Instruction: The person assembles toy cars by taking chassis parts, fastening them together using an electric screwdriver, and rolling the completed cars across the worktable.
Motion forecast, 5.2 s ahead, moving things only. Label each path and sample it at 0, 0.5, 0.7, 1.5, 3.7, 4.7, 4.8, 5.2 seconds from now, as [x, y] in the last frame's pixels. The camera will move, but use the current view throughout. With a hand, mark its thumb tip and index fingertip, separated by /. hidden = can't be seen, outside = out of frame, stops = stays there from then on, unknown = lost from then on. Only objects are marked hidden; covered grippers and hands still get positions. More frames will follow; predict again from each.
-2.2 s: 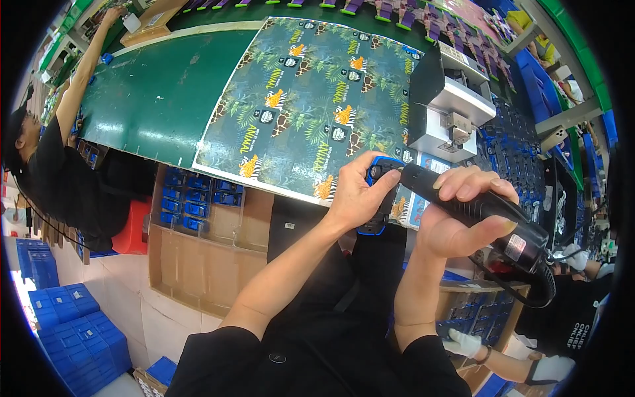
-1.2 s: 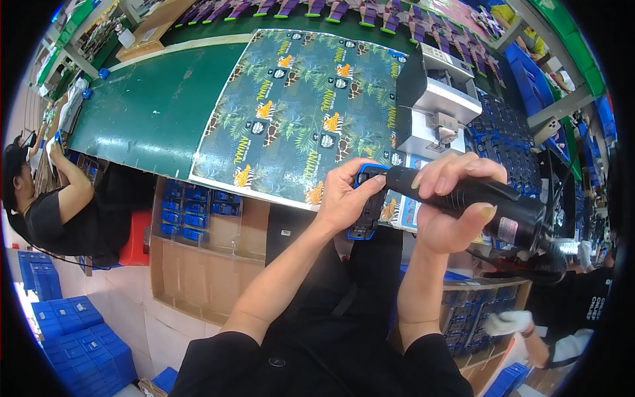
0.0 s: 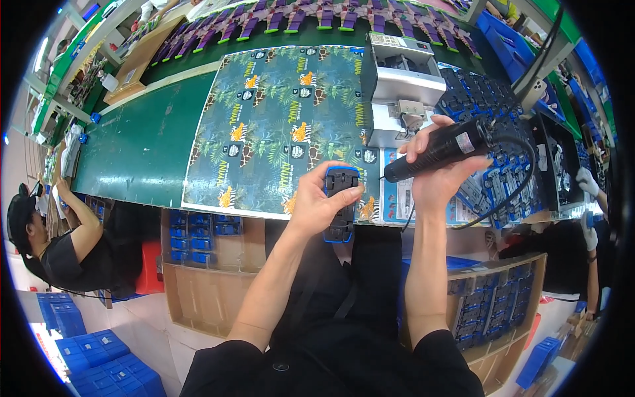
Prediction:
black electric screwdriver: [439, 151] [464, 172] [447, 167] [402, 197] [437, 221] [390, 238] [393, 238] [456, 191]
blue toy car: [340, 203] [343, 202] [331, 202] [300, 200] [305, 193] [291, 195] [293, 197] [287, 197]
left hand: [360, 189]/[354, 176] [362, 187]/[356, 175] [364, 188]/[357, 175] [361, 187]/[354, 170] [334, 175]/[329, 144] [346, 167]/[342, 145] [347, 167]/[342, 146] [320, 143]/[331, 142]
right hand: [491, 166]/[431, 118] [527, 207]/[470, 139] [518, 206]/[458, 123] [421, 280]/[395, 178] [477, 233]/[456, 201] [351, 276]/[363, 247] [352, 278]/[364, 246] [436, 193]/[444, 174]

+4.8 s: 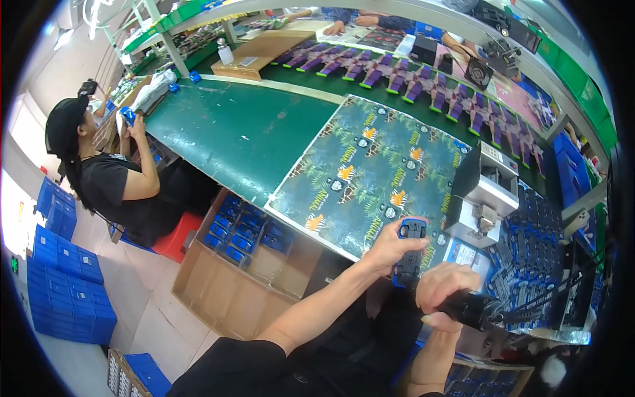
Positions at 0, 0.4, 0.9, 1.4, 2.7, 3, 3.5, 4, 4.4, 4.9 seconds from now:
black electric screwdriver: [460, 304] [504, 286] [498, 269] [499, 268] [529, 365] [527, 363] [523, 334] [522, 301] [537, 253] [533, 214]
blue toy car: [409, 252] [405, 249] [396, 229] [270, 137] [222, 95] stops
blue toy car: hidden hidden hidden hidden hidden [501, 256] [405, 212] [393, 230] [409, 251] [407, 258]
left hand: [426, 242]/[427, 223] [418, 216]/[422, 217] [397, 263]/[405, 219] [296, 170]/[271, 139] [491, 300]/[502, 292] [496, 297]/[502, 291] [407, 227]/[402, 207] [401, 215]/[407, 219] [420, 236]/[423, 234] [422, 245]/[423, 240]
right hand: [422, 324]/[437, 304] [492, 283]/[500, 272] [490, 254]/[496, 252] [496, 254]/[500, 252] [525, 366]/[533, 350] [526, 364]/[532, 349] [526, 333]/[527, 321] [529, 295]/[530, 283] [539, 234]/[541, 226] [519, 190]/[524, 197]

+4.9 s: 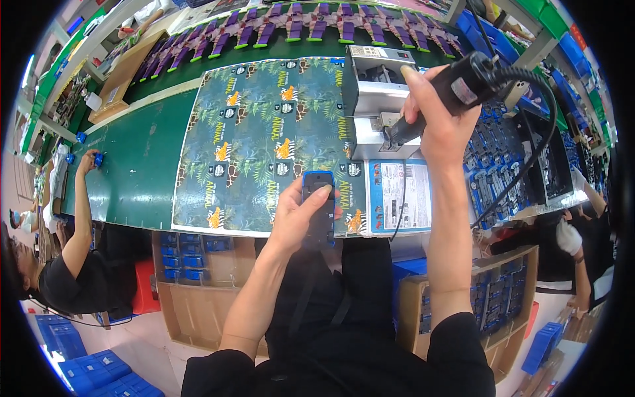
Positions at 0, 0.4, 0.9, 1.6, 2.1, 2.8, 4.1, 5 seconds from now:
black electric screwdriver: [443, 98] [473, 151] [471, 160] [435, 91] [430, 194] [405, 198] [438, 103] [441, 97]
blue toy car: [319, 209] [324, 208] [329, 210] [327, 210] [328, 211] [329, 211] [309, 188] [311, 187]
left hand: [325, 189]/[329, 181] [333, 192]/[333, 183] [338, 192]/[337, 187] [336, 194]/[336, 188] [336, 190]/[339, 187] [338, 194]/[337, 187] [324, 196]/[318, 169] [326, 196]/[316, 168]
right hand: [407, 77]/[420, 82] [485, 119]/[474, 112] [495, 125]/[484, 119] [408, 67]/[411, 80] [436, 175]/[438, 161] [380, 193]/[390, 187] [401, 83]/[411, 92] [414, 70]/[417, 80]

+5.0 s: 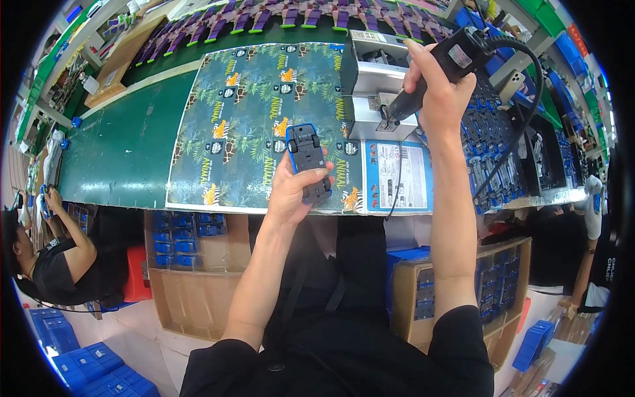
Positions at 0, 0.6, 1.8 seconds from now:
black electric screwdriver: [439, 75] [411, 178] [386, 189]
left hand: [324, 172]/[314, 146] [328, 168]/[315, 143] [304, 146]/[313, 142]
right hand: [413, 50]/[416, 60] [419, 164]/[407, 154] [346, 182]/[358, 177]

